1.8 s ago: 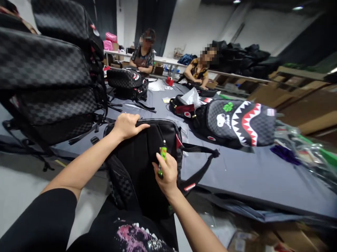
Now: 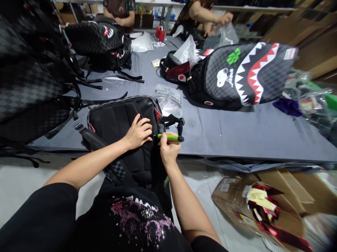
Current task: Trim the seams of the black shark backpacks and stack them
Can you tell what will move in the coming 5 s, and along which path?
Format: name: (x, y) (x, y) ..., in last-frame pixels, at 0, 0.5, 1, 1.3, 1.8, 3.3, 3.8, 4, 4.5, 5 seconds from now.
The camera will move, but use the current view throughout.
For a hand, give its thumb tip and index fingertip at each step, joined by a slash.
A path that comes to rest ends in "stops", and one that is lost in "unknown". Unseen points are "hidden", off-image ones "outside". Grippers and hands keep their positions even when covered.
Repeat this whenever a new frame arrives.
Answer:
black checkered shark backpack: (125, 140) (125, 140) (125, 140) (125, 140) (125, 142) (128, 162) (133, 152) (126, 159) (140, 163) (137, 159)
green and black marker pen: (171, 138) (167, 136) (167, 134) (168, 134) (165, 134) hidden hidden hidden (151, 149) (147, 141)
left hand: (153, 138)/(149, 135) (153, 139)/(149, 135) (153, 139)/(149, 135) (153, 139)/(149, 135) (152, 139)/(149, 136) (135, 135)/(142, 121) (139, 129)/(147, 110) (137, 138)/(149, 116) (135, 137)/(146, 115) (135, 134)/(144, 116)

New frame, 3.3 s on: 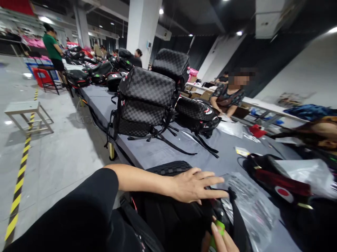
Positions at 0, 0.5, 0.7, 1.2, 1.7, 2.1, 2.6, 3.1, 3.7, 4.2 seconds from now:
black checkered shark backpack: (176, 213) (177, 209) (169, 207) (183, 229) (180, 221) (176, 215) (177, 216) (178, 214) (181, 218) (181, 218)
green and black marker pen: hidden hidden hidden (210, 231) (210, 218) (205, 213) (201, 212) (202, 213) (206, 215) (203, 212)
left hand: (205, 199)/(223, 195) (202, 196)/(225, 189) (194, 202)/(227, 196) (192, 198)/(222, 193) (193, 195)/(216, 190) (193, 192)/(216, 189) stops

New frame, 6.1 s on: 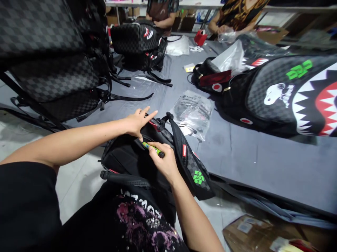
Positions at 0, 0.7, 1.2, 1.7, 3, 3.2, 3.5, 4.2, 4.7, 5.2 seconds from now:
black checkered shark backpack: (147, 168) (148, 168) (146, 166) (146, 166) (142, 163) stops
green and black marker pen: (153, 149) (153, 147) (147, 146) (140, 144) (137, 141) stops
left hand: (139, 138)/(156, 112) (134, 132)/(154, 110) (131, 132)/(146, 105) (129, 132)/(136, 105) (129, 131)/(139, 110) stops
right hand: (150, 147)/(144, 145) (148, 145)/(146, 141) (143, 146)/(140, 142) (136, 145)/(133, 139) (136, 142)/(134, 138) stops

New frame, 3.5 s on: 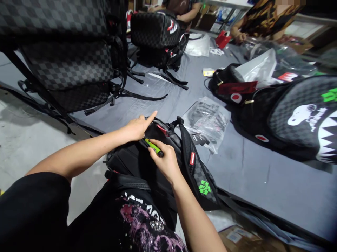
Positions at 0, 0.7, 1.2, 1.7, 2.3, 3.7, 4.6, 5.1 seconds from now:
black checkered shark backpack: (154, 169) (153, 168) (152, 168) (153, 168) (152, 167) (157, 162) (154, 166) (152, 170)
green and black marker pen: (154, 147) (154, 146) (154, 147) (154, 147) (154, 147) (185, 126) (185, 126) hidden
small dark red fabric scrap: hidden hidden hidden hidden hidden (196, 138) (194, 136) (157, 144)
left hand: (142, 133)/(156, 112) (143, 133)/(155, 112) (143, 134)/(155, 112) (142, 133)/(155, 112) (143, 133)/(155, 112) (143, 132)/(153, 112) (143, 133)/(154, 112) (143, 135)/(144, 117)
right hand: (150, 148)/(148, 141) (151, 148)/(147, 141) (152, 148)/(148, 141) (150, 148)/(147, 141) (151, 148)/(148, 140) (195, 139)/(196, 135) (200, 139)/(196, 141) (157, 145)/(154, 147)

